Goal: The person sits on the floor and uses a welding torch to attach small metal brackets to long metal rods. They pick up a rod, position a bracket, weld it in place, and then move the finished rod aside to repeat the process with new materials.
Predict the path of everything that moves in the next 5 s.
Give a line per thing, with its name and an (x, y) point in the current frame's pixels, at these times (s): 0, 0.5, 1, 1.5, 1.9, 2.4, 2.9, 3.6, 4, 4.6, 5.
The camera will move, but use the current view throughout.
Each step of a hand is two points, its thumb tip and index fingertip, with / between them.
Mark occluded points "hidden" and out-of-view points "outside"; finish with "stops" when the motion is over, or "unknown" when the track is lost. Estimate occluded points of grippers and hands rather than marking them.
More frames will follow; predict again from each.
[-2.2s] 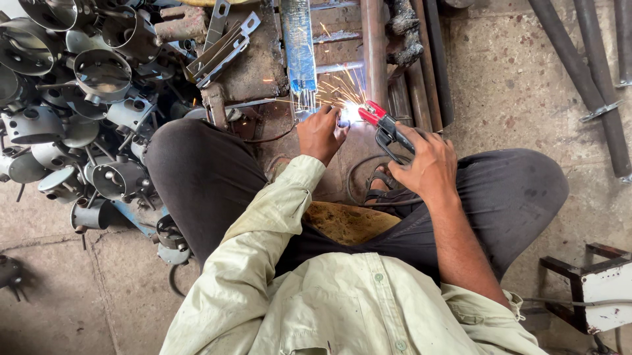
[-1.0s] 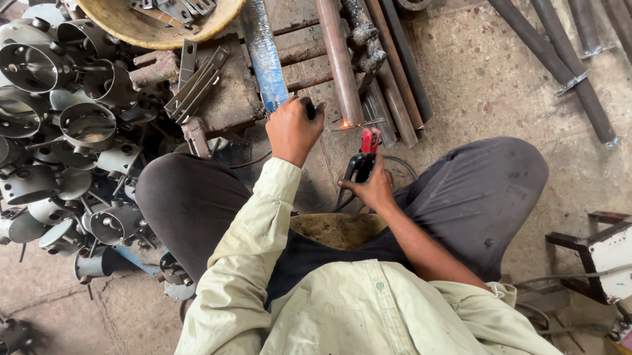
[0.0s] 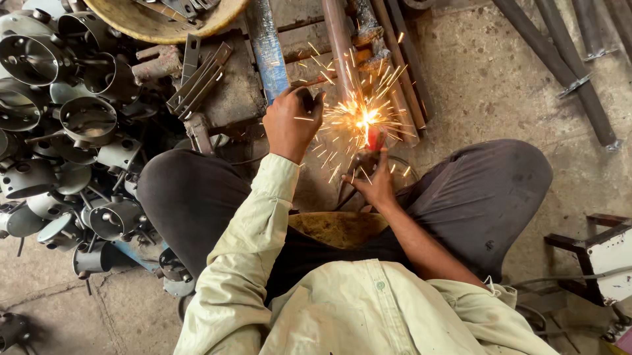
right hand: (345, 179)/(384, 146) (345, 180)/(383, 148) (345, 178)/(374, 147) (345, 178)/(383, 147) (345, 177)/(381, 147) (344, 176)/(370, 149) (345, 176)/(378, 147) stops

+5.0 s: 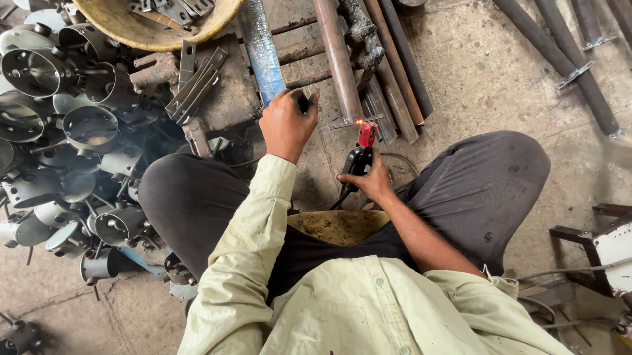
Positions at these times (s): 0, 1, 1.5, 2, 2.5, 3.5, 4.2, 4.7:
red and black electrode holder: (362, 150) (436, 130) (478, 95) (467, 90) (461, 100) (404, 109) (420, 106) (411, 108)
small dark welding glass: (300, 102) (258, 98) (294, 133) (333, 171) (375, 211) (353, 144) (311, 113) (312, 111)
long thin welding electrode: hidden hidden hidden hidden hidden (349, 183) (322, 105) (312, 105)
left hand: (317, 95)/(303, 107) (274, 91)/(263, 98) (290, 116)/(291, 114) (299, 121)/(297, 124) (383, 210)/(407, 198) (368, 143)/(364, 124) (331, 110)/(328, 100) (324, 109)/(326, 95)
right hand: (338, 180)/(376, 146) (432, 144)/(424, 130) (470, 112)/(452, 107) (443, 103)/(438, 98) (441, 110)/(437, 106) (401, 127)/(423, 114) (412, 131)/(400, 122) (405, 135)/(395, 125)

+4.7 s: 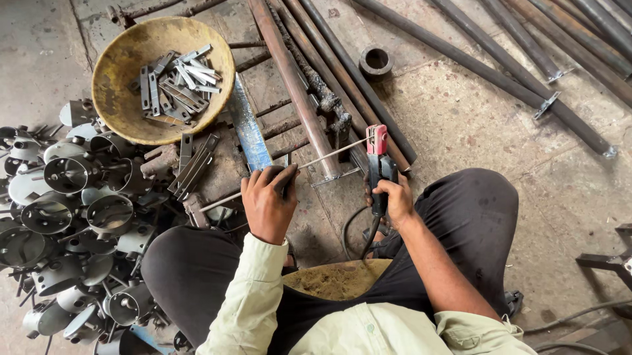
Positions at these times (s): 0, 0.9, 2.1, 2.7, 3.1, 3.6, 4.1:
red and black electrode holder: (378, 163) (378, 180) (401, 198) (399, 198) (398, 188) (399, 185) (415, 196)
small dark welding glass: (283, 179) (279, 175) hidden (232, 187) (246, 189) stops
long thin welding electrode: (286, 174) (284, 164) (356, 144) (356, 143) (357, 138) (355, 135) (367, 141)
left hand: (294, 176)/(294, 165) (282, 169)/(277, 153) (294, 297)/(272, 274) (251, 188)/(222, 161) (255, 186)/(240, 161) stops
right hand: (377, 188)/(367, 179) (368, 209)/(369, 189) (380, 221)/(413, 191) (376, 221)/(410, 189) (377, 213)/(411, 180) (378, 210)/(412, 177) (387, 223)/(432, 191)

